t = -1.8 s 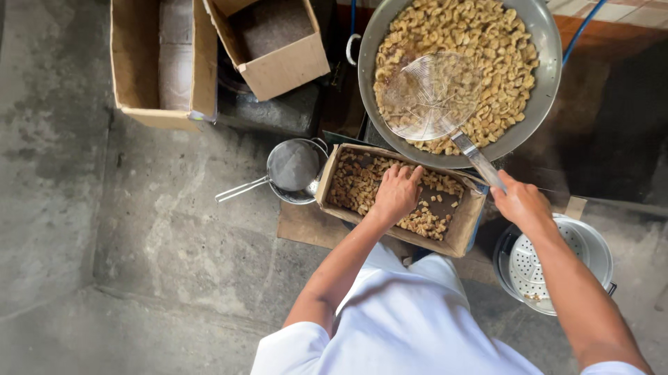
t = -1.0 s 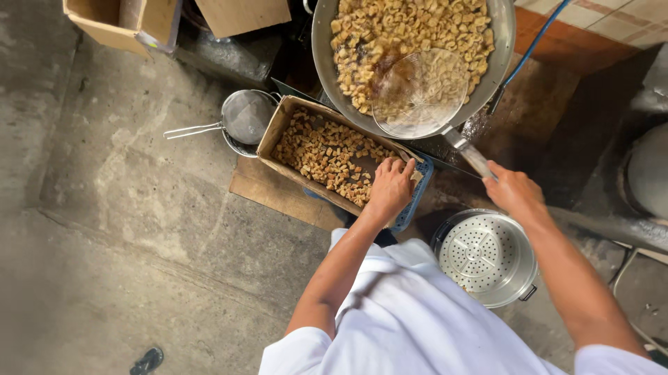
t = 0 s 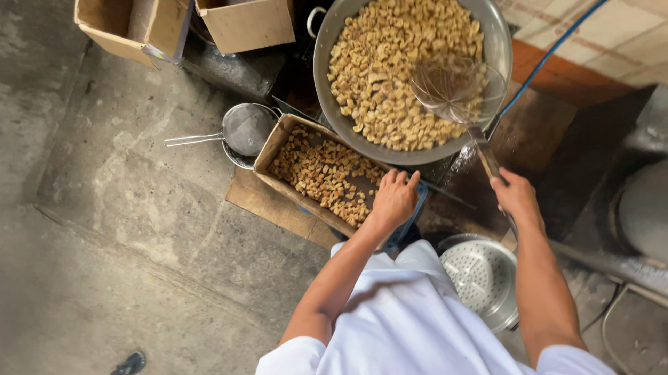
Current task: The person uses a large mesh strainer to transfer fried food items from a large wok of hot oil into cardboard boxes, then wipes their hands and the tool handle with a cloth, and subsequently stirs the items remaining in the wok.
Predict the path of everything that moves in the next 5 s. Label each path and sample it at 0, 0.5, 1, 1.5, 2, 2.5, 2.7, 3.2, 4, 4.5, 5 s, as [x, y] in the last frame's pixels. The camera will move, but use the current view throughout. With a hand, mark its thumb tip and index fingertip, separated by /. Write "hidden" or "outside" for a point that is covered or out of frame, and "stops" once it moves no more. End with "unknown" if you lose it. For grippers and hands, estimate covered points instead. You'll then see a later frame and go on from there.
large wire mesh skimmer: [459, 100] [459, 49] [397, 49] [394, 68] [414, 95] [416, 100] [433, 102] [475, 92] [460, 43] [410, 34] [393, 54]
left hand: [416, 194]/[417, 172] [431, 176]/[429, 151] [414, 167]/[410, 143] [402, 173]/[399, 151] [412, 176]/[409, 153] [430, 181]/[427, 158] [439, 185]/[436, 162] [464, 176]/[463, 153] [464, 166]/[463, 141] [438, 163]/[433, 139] [407, 170]/[401, 147]
right hand: [491, 177]/[501, 165] [495, 130]/[501, 120] [450, 121]/[453, 107] [456, 135]/[457, 120] [478, 160]/[477, 144] [483, 165]/[483, 151] [520, 170]/[517, 152] [539, 177]/[542, 160] [496, 123]/[502, 112] [459, 108]/[462, 98] [453, 119]/[454, 106]

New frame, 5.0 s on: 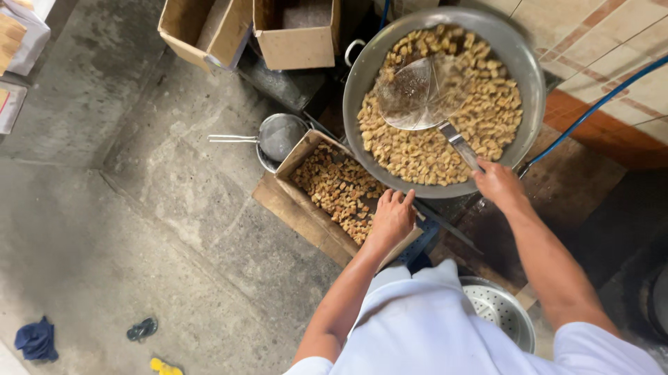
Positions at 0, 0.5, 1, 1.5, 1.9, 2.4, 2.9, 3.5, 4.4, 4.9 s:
large wire mesh skimmer: [426, 100] [416, 124] [422, 130] [440, 149] [470, 153] [476, 118] [454, 86] [424, 106] [419, 141] [435, 148]
left hand: [412, 212]/[412, 189] [414, 214]/[414, 192] [423, 217]/[423, 194] [427, 221]/[428, 197] [444, 218]/[447, 196] [460, 231]/[465, 209] [440, 225]/[442, 201] [406, 218]/[407, 197] [415, 223]/[416, 201] [425, 223]/[426, 199]
right hand: [471, 173]/[476, 160] [474, 198]/[478, 181] [479, 201]/[483, 188] [511, 218]/[513, 202] [529, 245]/[537, 230] [501, 207]/[510, 197] [473, 165]/[482, 156] [471, 185]/[477, 172] [486, 212]/[487, 195] [510, 212]/[512, 196]

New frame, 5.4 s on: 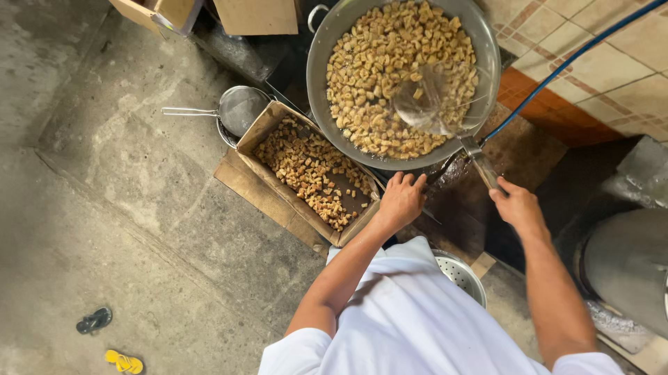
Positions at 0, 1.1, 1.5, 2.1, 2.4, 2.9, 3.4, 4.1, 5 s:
large wire mesh skimmer: [443, 107] [471, 56] [481, 83] [438, 83] [412, 96] [442, 77] [457, 50] [402, 83] [492, 101]
left hand: [423, 198]/[425, 175] [458, 232]/[454, 205] [456, 241]/[458, 213] [432, 232]/[408, 197] [414, 238]/[396, 205] [459, 234]/[440, 200] [482, 196]/[473, 170] [455, 237]/[425, 208] [449, 249]/[446, 231]
right hand: [493, 190]/[502, 177] [452, 180]/[463, 171] [450, 194]/[458, 193] [416, 190]/[419, 192] [400, 197]/[401, 199] [438, 192]/[447, 192] [459, 157]/[472, 150] [426, 197]/[429, 199] [444, 205]/[454, 208]

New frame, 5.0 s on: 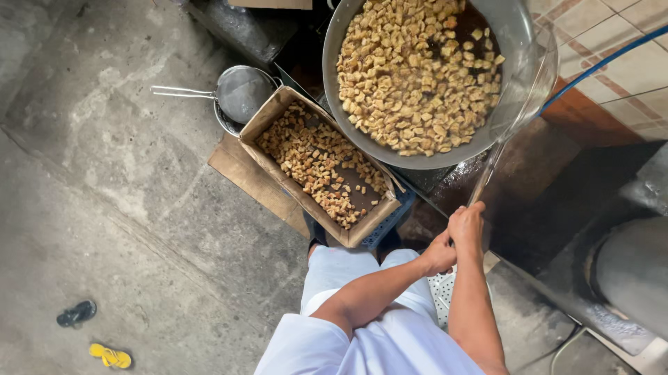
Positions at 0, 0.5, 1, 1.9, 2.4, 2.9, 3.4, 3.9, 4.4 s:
large wire mesh skimmer: [521, 99] [447, 104] [406, 98] [426, 154] [346, 115] [349, 132] [372, 157] [325, 136] [323, 119]
left hand: [469, 250]/[465, 231] [397, 229]/[393, 204] [370, 224]/[362, 202] [332, 252]/[339, 240] [233, 212]/[248, 183] [243, 213]/[258, 187] [239, 230]/[256, 221] [193, 165]/[220, 151] [186, 144]/[215, 126]
right hand: [463, 205]/[473, 208] [396, 194]/[397, 199] [366, 190]/[366, 195] [349, 217]/[356, 222] [267, 179]/[267, 184] [271, 181]/[273, 186] [276, 200]/[284, 208] [247, 152]/[251, 155] [238, 132]/[236, 135]

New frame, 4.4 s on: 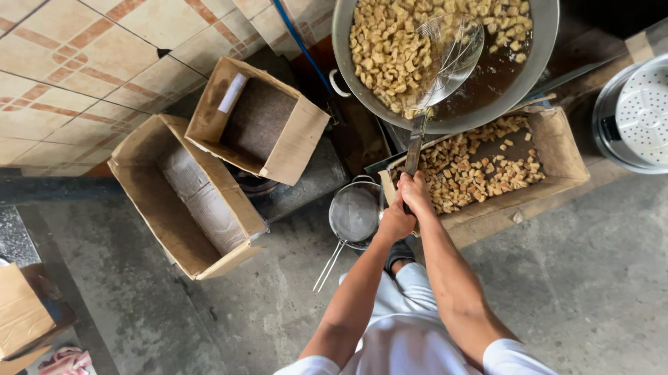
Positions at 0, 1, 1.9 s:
large wire mesh skimmer: [441, 69] [455, 112] [395, 126]
left hand: [412, 209]/[401, 179] [367, 229]/[365, 208] [332, 245]/[326, 216]
right hand: [404, 171]/[404, 175] [371, 193]/[378, 196] [336, 206]/[336, 211]

